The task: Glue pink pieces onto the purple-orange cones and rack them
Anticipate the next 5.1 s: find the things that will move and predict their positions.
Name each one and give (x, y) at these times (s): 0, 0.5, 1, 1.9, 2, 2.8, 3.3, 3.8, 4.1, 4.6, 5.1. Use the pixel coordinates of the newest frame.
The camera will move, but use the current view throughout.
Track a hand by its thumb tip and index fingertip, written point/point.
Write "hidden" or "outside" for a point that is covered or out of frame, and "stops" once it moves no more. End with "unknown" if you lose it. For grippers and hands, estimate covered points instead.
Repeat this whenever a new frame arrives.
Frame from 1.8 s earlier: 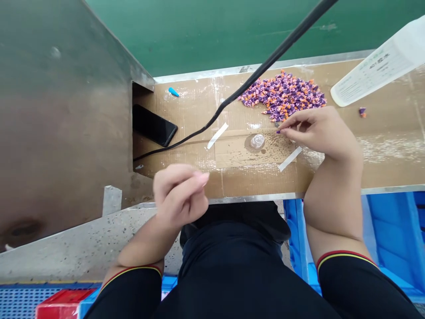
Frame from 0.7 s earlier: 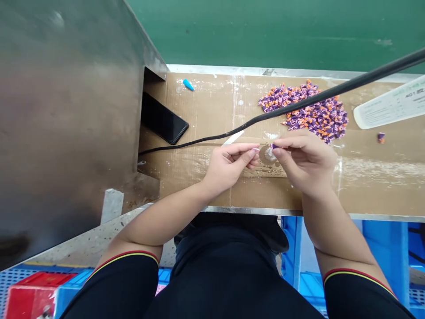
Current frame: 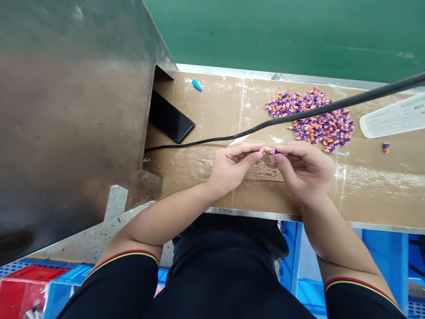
left hand: (270, 154)/(269, 149) (275, 157)/(264, 159) (267, 150)/(263, 147) (270, 153)/(265, 152) (270, 154)/(266, 152) (267, 161)/(270, 149) (267, 165)/(271, 145) (263, 170)/(272, 146) (265, 164)/(271, 144) (270, 162)/(268, 153) (271, 162)/(269, 154)
right hand: (273, 156)/(272, 153) (271, 156)/(269, 152) (269, 155)/(267, 152) (264, 154)/(262, 156) (264, 154)/(262, 156) (267, 153)/(267, 153) (270, 152)/(269, 153) (269, 153)/(268, 156) (270, 154)/(269, 155) (265, 159)/(264, 160) (266, 159)/(265, 161)

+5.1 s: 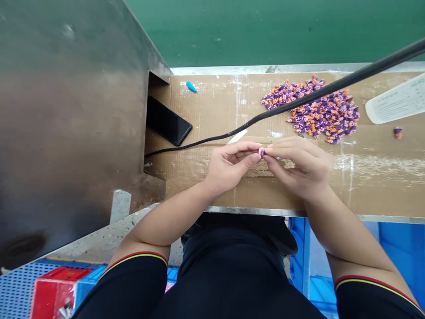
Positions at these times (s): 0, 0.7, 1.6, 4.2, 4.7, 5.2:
purple-orange cone: (264, 152) (309, 165) (372, 215) hidden hidden hidden
small pink piece: (261, 152) (303, 164) (370, 214) hidden hidden hidden
purple-orange cone: hidden hidden hidden hidden (308, 121) (296, 143)
left hand: (267, 157)/(265, 149) (266, 164)/(261, 150) (257, 148)/(254, 138) unknown
right hand: (263, 155)/(261, 157) (301, 167)/(306, 168) (370, 210)/(370, 215) (308, 98)/(302, 94) (306, 120)/(304, 118) (298, 145)/(294, 147)

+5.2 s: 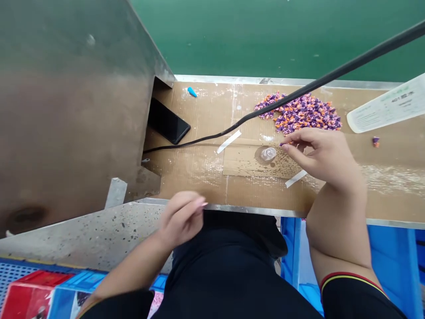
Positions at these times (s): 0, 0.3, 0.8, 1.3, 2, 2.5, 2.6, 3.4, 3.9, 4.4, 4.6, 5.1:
purple-orange cone: (282, 144) (274, 151) (273, 148) (278, 145) (262, 143) (255, 145) (257, 145) (263, 140) (252, 146) stops
small pink piece: (204, 204) (257, 157) (251, 151) (248, 149) (249, 146) (247, 142) (248, 144) (252, 147) (246, 142) stops
left hand: (201, 200)/(205, 198) (260, 155)/(266, 155) (260, 154)/(258, 148) (252, 149)/(253, 146) (254, 145)/(253, 147) (253, 148)/(252, 150) (253, 151)/(254, 152) (254, 149)/(255, 149) (246, 140)/(248, 144) (248, 142)/(248, 144) (248, 145)/(250, 146) (249, 148)/(254, 146)
right hand: (283, 146)/(280, 148) (277, 151)/(272, 156) (277, 148)/(273, 152) (281, 146)/(277, 149) (263, 143)/(261, 144) (257, 145)/(254, 145) (257, 143)/(256, 144) (261, 137)/(261, 139) (251, 148)/(249, 150) stops

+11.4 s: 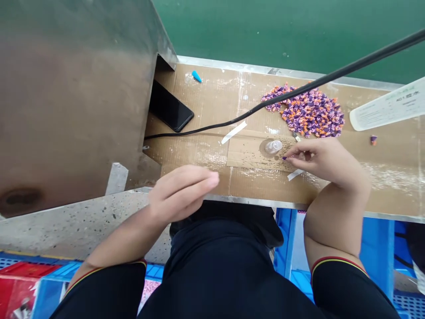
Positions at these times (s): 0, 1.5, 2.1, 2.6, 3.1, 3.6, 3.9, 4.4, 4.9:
purple-orange cone: (285, 158) (270, 144) (270, 139) (264, 141) (268, 137) (266, 137) (266, 138) (270, 135) (273, 134)
small pink piece: (216, 176) (260, 146) (261, 134) (261, 139) (263, 135) (264, 136) (264, 137) (268, 134) (270, 134)
left hand: (219, 179)/(228, 181) (267, 147)/(267, 149) (270, 133)/(263, 134) (267, 133)/(262, 138) (266, 135)/(262, 137) (271, 138)/(267, 139) (270, 140)/(269, 138) (270, 150)/(271, 136) (272, 156)/(276, 134)
right hand: (289, 159)/(286, 161) (271, 146)/(267, 144) (268, 143)/(267, 138) (266, 144)/(261, 141) (266, 141)/(265, 139) (265, 141)/(264, 140) (265, 142)/(264, 142) (270, 138)/(267, 138) (276, 136)/(270, 136)

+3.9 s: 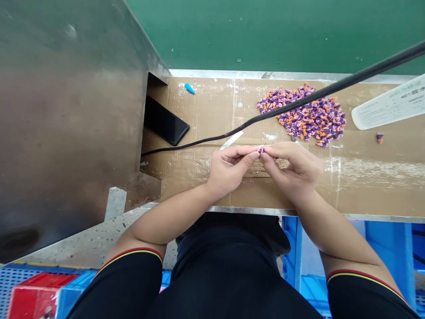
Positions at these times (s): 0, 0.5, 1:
left hand: (266, 153)/(265, 150) (267, 164)/(267, 147) (269, 169)/(272, 145)
right hand: (262, 154)/(260, 155) (267, 149)/(263, 151) (272, 148)/(266, 148)

